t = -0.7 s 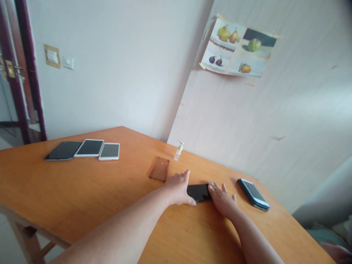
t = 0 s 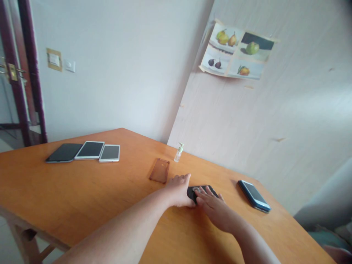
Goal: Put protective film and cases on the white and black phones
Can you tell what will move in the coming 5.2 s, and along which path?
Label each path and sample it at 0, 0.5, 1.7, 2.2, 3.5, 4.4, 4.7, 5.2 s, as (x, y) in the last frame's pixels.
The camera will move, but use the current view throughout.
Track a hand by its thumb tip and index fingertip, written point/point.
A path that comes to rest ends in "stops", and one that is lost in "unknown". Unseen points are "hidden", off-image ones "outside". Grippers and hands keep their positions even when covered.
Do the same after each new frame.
small white cleaning wipe: (196, 190) (197, 192) (194, 195) (193, 193) (197, 184) (205, 182) (188, 184) (187, 186)
left hand: (195, 206)/(191, 176) (192, 206)/(191, 179) (183, 188)/(189, 179) (183, 187)/(189, 179) (184, 184)/(187, 177) (183, 180)/(184, 174) stops
right hand: (200, 200)/(195, 192) (203, 203)/(197, 194) (201, 208)/(196, 196) (199, 205)/(195, 194) (200, 194)/(196, 186) (204, 191)/(203, 184) (192, 197)/(188, 185) (191, 198)/(187, 186)

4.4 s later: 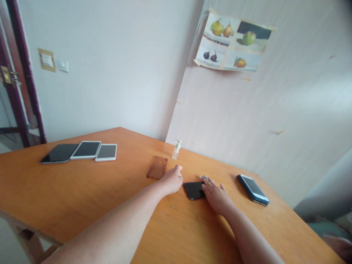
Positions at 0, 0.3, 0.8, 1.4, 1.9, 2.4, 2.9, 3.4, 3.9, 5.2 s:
black smartphone: (196, 191) (203, 188) (203, 187) (202, 187) (201, 188) (200, 189) (199, 189) (196, 185) (195, 191) (189, 200)
small white cleaning wipe: (203, 177) (185, 180) (185, 182) (194, 184) (191, 189) (191, 192) (210, 189) (207, 178) (203, 190) hidden
left hand: (181, 177)/(182, 170) (181, 176)/(182, 170) (180, 176)/(182, 170) (180, 177)/(183, 172) (180, 177)/(183, 172) (181, 178)/(184, 173) (193, 200)/(192, 183) (184, 186)/(185, 177) (183, 180)/(184, 174) (193, 179)/(190, 176)
right hand: (202, 187)/(201, 179) (189, 192)/(186, 181) (188, 194)/(184, 182) (197, 196)/(192, 186) (198, 204)/(194, 190) (198, 209)/(193, 195) (207, 193)/(213, 204) (211, 186)/(207, 178) (207, 194)/(203, 193) (195, 198)/(192, 198)

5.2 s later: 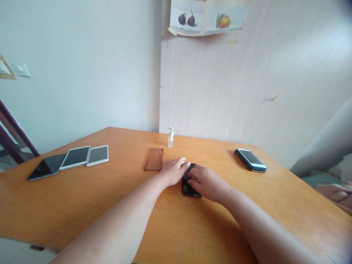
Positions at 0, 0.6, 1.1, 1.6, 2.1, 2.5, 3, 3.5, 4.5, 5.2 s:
black smartphone: (189, 183) (191, 181) (191, 181) (191, 181) (191, 181) (191, 181) (191, 181) (191, 181) (194, 176) (201, 189)
left hand: (189, 163)/(187, 161) (190, 164)/(187, 161) (190, 162)/(186, 161) (190, 162)/(187, 161) (190, 163)/(186, 161) (190, 163)/(186, 161) (189, 162)/(186, 161) (191, 163)/(186, 161) (196, 187)/(193, 163) (198, 197)/(204, 176)
right hand: (194, 181)/(192, 181) (197, 172)/(197, 174) (195, 171)/(196, 175) (199, 170)/(201, 174) (198, 169)/(199, 173) (198, 169)/(199, 173) (199, 170)/(199, 174) (197, 172)/(199, 176) (200, 167)/(199, 167) (215, 186)/(211, 182)

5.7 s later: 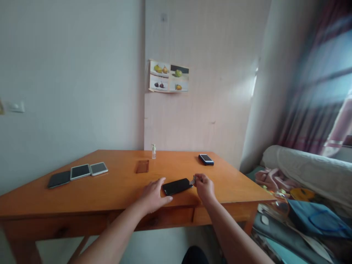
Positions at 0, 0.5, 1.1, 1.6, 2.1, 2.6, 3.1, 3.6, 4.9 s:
right hand: (197, 177)/(195, 176) (187, 187)/(185, 185) (173, 198)/(171, 190) (172, 196)/(170, 190) (170, 193)/(168, 189) (169, 190)/(167, 187) (167, 187)/(165, 186) (169, 187)/(167, 185) (177, 183)/(174, 183)

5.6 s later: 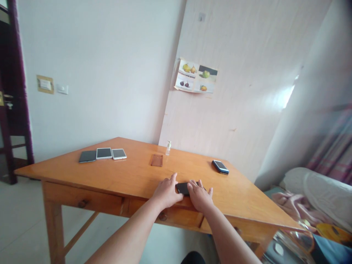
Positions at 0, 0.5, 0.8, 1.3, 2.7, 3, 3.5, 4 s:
right hand: (190, 186)/(187, 183) (191, 188)/(190, 185) (192, 190)/(190, 186) (192, 194)/(189, 189) (190, 190)/(188, 186) (190, 188)/(188, 184) (186, 185)/(183, 184) (183, 185)/(179, 183)

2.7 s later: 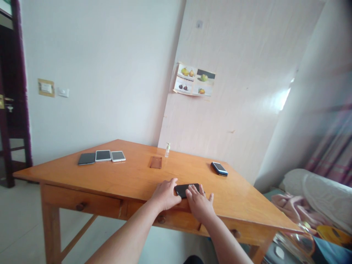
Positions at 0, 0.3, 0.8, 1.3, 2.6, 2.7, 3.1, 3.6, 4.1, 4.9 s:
small white cleaning wipe: hidden hidden hidden hidden hidden hidden hidden (198, 194) (189, 196) (202, 193)
right hand: (189, 192)/(187, 188) (189, 190)/(187, 186) (185, 187)/(182, 186) (182, 187)/(178, 185) (197, 195)/(195, 189) (199, 195)/(199, 189) (202, 197)/(200, 194) (201, 196)/(200, 196) (192, 197)/(192, 200) (203, 194)/(204, 197)

